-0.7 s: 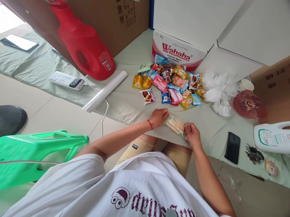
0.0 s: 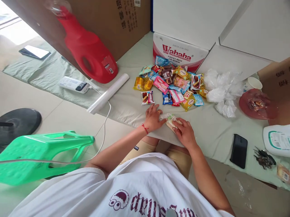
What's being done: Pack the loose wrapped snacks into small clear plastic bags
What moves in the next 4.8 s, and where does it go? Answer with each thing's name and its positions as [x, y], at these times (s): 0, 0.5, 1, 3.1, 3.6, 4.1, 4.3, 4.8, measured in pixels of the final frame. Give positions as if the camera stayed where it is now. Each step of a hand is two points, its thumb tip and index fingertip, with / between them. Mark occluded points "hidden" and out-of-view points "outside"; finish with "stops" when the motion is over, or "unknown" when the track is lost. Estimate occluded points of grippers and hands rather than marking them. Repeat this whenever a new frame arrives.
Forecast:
green and cream snack packet: [172, 123] [179, 127] [179, 127] [254, 103] [254, 85] stops
clear plastic bag: [172, 122] [179, 129] [185, 134] [254, 104] [254, 86] stops
clear plastic bag: hidden hidden hidden hidden hidden hidden [201, 108] [180, 117]
left hand: [165, 118]/[162, 114] [178, 124]/[178, 125] [174, 130]/[179, 125] [159, 121]/[162, 117] [159, 121]/[162, 118] [160, 120]/[163, 119] [175, 114]/[175, 114] [175, 116]/[171, 120]
right hand: [175, 128]/[172, 122] [180, 129]/[178, 123] [190, 137]/[190, 139] [249, 112]/[254, 111] unknown

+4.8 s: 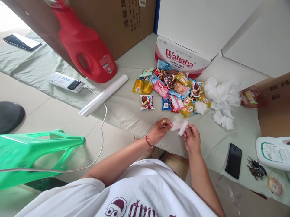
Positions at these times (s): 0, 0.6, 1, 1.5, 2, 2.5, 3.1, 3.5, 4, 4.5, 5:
clear plastic bag: [179, 125] [168, 117] [158, 119] [162, 123] [169, 129] [172, 128] [177, 130] [167, 132] [180, 141] [177, 137] [179, 140]
crumpled clear plastic bag: [183, 128] [165, 126] [201, 107] stops
left hand: [175, 125]/[171, 128] [163, 118]/[161, 120] [153, 121]/[155, 119] [156, 123]/[160, 122] [158, 123]/[157, 121] [165, 120]/[163, 117] [162, 116]/[158, 124] [152, 115]/[149, 122] [171, 132]/[167, 135] [190, 145]/[183, 145] [177, 129]/[170, 133]
right hand: [185, 125]/[185, 127] [171, 132]/[173, 125] [201, 117]/[201, 114] [175, 128]/[174, 128] [184, 132]/[185, 133] [176, 129]/[175, 130] [195, 128]/[194, 126] [193, 134]/[193, 136] [198, 142]/[196, 142] [183, 167]/[179, 167] [188, 135]/[186, 134]

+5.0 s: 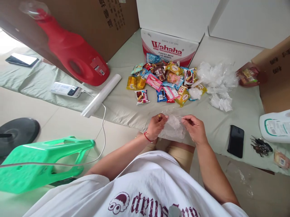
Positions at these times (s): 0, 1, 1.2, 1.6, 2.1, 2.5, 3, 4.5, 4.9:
clear plastic bag: [174, 127] [166, 132] [169, 130] [169, 127] [160, 123] [160, 125] [159, 125] [162, 124] [161, 119]
left hand: [170, 115]/[165, 122] [156, 123]/[155, 118] [165, 126]/[161, 115] [167, 120]/[159, 122] [140, 108]/[142, 115] [145, 111]/[146, 123] [149, 125]/[148, 112] [147, 105]/[150, 109] [145, 107]/[148, 111]
right hand: [182, 120]/[181, 120] [171, 123]/[169, 125] [170, 120]/[169, 122] [172, 118]/[171, 116] [181, 117]/[182, 119] [172, 126]/[174, 115] [165, 110]/[165, 112] [166, 111]/[160, 108] [162, 99]/[161, 99]

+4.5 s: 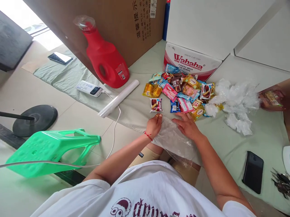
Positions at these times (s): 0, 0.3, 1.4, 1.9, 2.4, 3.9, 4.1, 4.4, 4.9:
clear plastic bag: [176, 139] [177, 134] [181, 135] [181, 134] [178, 132] [177, 140] [177, 140] [182, 139] [182, 135]
yellow-orange snack packet: [192, 81] [192, 81] [192, 81] [192, 81] [185, 90] [176, 127] [179, 130] stops
left hand: [161, 114]/[163, 118] [159, 116]/[161, 120] [164, 115]/[163, 117] [170, 123]/[167, 120] [168, 118]/[166, 123] [161, 118]/[161, 110] [176, 135]/[183, 135] [176, 134]/[182, 133] [175, 131]/[182, 134]
right hand: [179, 123]/[173, 120] [179, 111]/[177, 111] [191, 116]/[192, 117] [189, 95]/[193, 95] [186, 92]/[191, 92] [180, 122]/[181, 127] [183, 123]/[182, 125] [180, 150]/[181, 145] [189, 127]/[187, 129]

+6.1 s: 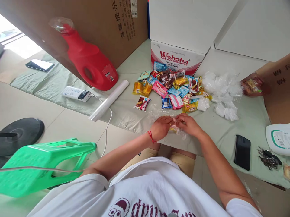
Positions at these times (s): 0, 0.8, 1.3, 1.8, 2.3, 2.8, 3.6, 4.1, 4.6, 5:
clear plastic bag: [172, 125] [176, 123] [175, 123] [161, 121] [156, 123] [163, 123] [180, 125] [169, 120] [181, 123] [239, 115]
yellow-orange snack packet: [174, 127] [175, 126] [175, 124] [164, 122] [167, 123] [165, 122] [179, 125] [170, 120] [181, 123] [239, 115]
left hand: [171, 127]/[176, 125] [171, 127]/[176, 124] [171, 127]/[176, 124] [158, 120]/[161, 114] [143, 113]/[145, 113] [162, 121]/[159, 122] [172, 126]/[173, 126] [166, 118]/[162, 115] [182, 140]/[188, 140] [174, 134]/[181, 129]
right hand: [178, 121]/[178, 124] [176, 113]/[175, 113] [176, 109]/[175, 110] [171, 127]/[164, 124] [171, 128]/[162, 127] [171, 129]/[162, 128] [185, 125]/[185, 127] [174, 119]/[174, 121] [188, 128]/[182, 128] [241, 116]/[240, 119]

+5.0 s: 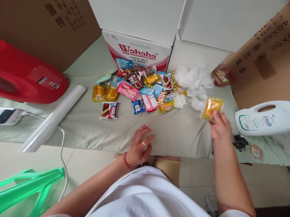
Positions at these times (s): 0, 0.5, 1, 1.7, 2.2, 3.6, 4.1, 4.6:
clear plastic bag: [212, 109] [220, 95] [225, 85] stops
yellow-orange snack packet: [212, 109] [220, 95] [225, 85] stops
clear plastic bag: hidden hidden hidden [177, 99] [148, 141] [143, 136] [150, 138] [158, 131]
left hand: [149, 145]/[155, 138] [127, 131]/[128, 127] [127, 130]/[128, 125] [125, 135]/[127, 133] [137, 143]/[138, 144] [130, 142]/[130, 142] [120, 128]/[117, 130] [136, 115]/[133, 117]

